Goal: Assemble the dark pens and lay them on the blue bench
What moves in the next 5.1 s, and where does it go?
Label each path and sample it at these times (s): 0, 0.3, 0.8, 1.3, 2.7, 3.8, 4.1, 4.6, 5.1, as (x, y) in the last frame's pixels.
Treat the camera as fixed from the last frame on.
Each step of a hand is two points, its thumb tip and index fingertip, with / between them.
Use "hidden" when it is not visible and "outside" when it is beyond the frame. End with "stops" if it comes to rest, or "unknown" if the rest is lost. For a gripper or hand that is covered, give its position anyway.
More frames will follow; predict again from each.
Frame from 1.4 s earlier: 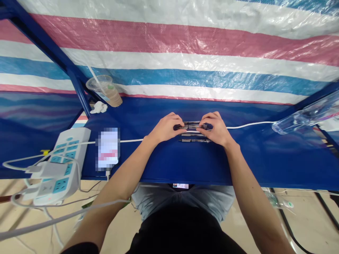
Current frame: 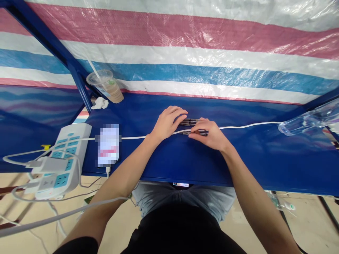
dark pen: (197, 132) (208, 125) (204, 129) (203, 129) (200, 126) (197, 122) stops
left hand: (185, 116)/(188, 114) (186, 118)/(191, 111) (190, 121)/(195, 115) (193, 126)/(195, 125) (189, 120)/(188, 121) (189, 118)/(183, 123) (189, 118)/(188, 117) stops
right hand: (188, 135)/(192, 136) (205, 116)/(202, 122) (200, 124)/(201, 124) (200, 123)/(200, 128) (197, 127)/(197, 134) (198, 122)/(193, 122) (199, 121)/(196, 120) stops

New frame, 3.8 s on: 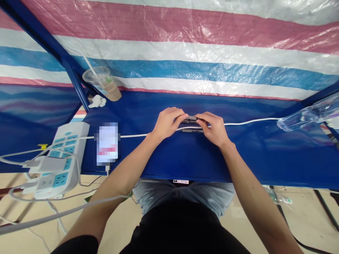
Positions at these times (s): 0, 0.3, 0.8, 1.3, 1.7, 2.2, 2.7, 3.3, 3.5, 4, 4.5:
left hand: (188, 115)/(182, 121) (188, 115)/(187, 114) (188, 115)/(185, 116) (189, 116)/(187, 115) (190, 118)/(189, 115) (192, 121)/(190, 117) (193, 122)/(192, 119) (192, 120)/(189, 122) (192, 122)/(192, 119) (187, 115)/(186, 119) (188, 114)/(187, 115)

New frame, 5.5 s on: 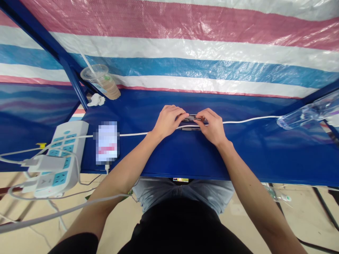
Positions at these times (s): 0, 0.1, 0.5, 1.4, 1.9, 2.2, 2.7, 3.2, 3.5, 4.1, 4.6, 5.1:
dark pen: (194, 118) (194, 118) (196, 117) (196, 117) (201, 112) (202, 112) (205, 114) (194, 116) stops
left hand: (189, 114)/(186, 117) (189, 115)/(186, 117) (189, 114)/(186, 117) (190, 116)/(188, 119) (185, 110)/(185, 112) (184, 110)/(185, 112) (188, 113)/(187, 115) (183, 121)/(186, 114) (186, 122)/(188, 112) stops
right hand: (195, 119)/(195, 120) (195, 119)/(195, 120) (196, 118)/(197, 119) (195, 119)/(195, 120) (220, 101)/(205, 107) (228, 98)/(208, 113) (230, 99)/(214, 115) (199, 121)/(201, 121) (199, 121)/(199, 116) (196, 120)/(202, 123) (190, 132)/(193, 131) (189, 129)/(191, 131)

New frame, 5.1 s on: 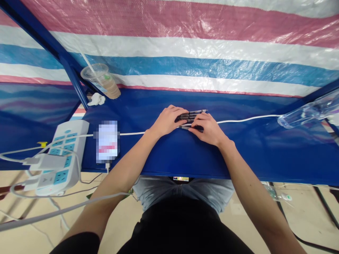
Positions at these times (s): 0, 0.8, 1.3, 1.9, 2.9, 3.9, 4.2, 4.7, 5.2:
dark pen: (193, 128) (195, 125) (195, 118) stops
left hand: (186, 121)/(189, 114) (185, 114)/(188, 111) (191, 119)/(189, 119) (189, 111)/(179, 123) (185, 111)/(182, 117) (186, 112)/(185, 115) (186, 111)/(184, 116) (188, 114)/(186, 113) (193, 120)/(191, 112)
right hand: (189, 128)/(191, 130) (191, 125)/(193, 127) (196, 118)/(196, 122) (195, 118)/(193, 119) stops

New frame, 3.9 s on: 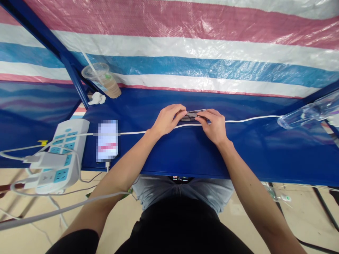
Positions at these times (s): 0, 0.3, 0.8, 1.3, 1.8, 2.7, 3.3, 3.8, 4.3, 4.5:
left hand: (187, 112)/(185, 115) (186, 111)/(184, 116) (188, 113)/(186, 113) (193, 120)/(191, 112) (184, 109)/(184, 111) (192, 121)/(192, 118) (192, 119)/(192, 112) (190, 118)/(188, 118) stops
right hand: (195, 116)/(195, 117) (194, 117)/(194, 117) (196, 116)/(194, 117) (195, 118)/(193, 118) (202, 112)/(199, 113) (194, 119)/(193, 120) (196, 117)/(196, 119) (198, 116)/(197, 123) (195, 117)/(196, 119) (194, 117)/(194, 119)

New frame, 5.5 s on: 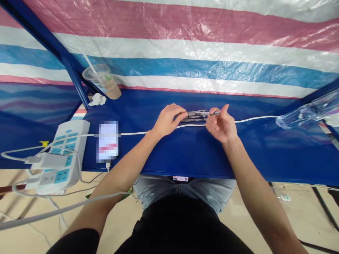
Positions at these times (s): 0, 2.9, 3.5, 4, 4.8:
dark pen: (203, 113) (194, 114) stops
left hand: (188, 113)/(187, 116) (189, 123)/(192, 115) stops

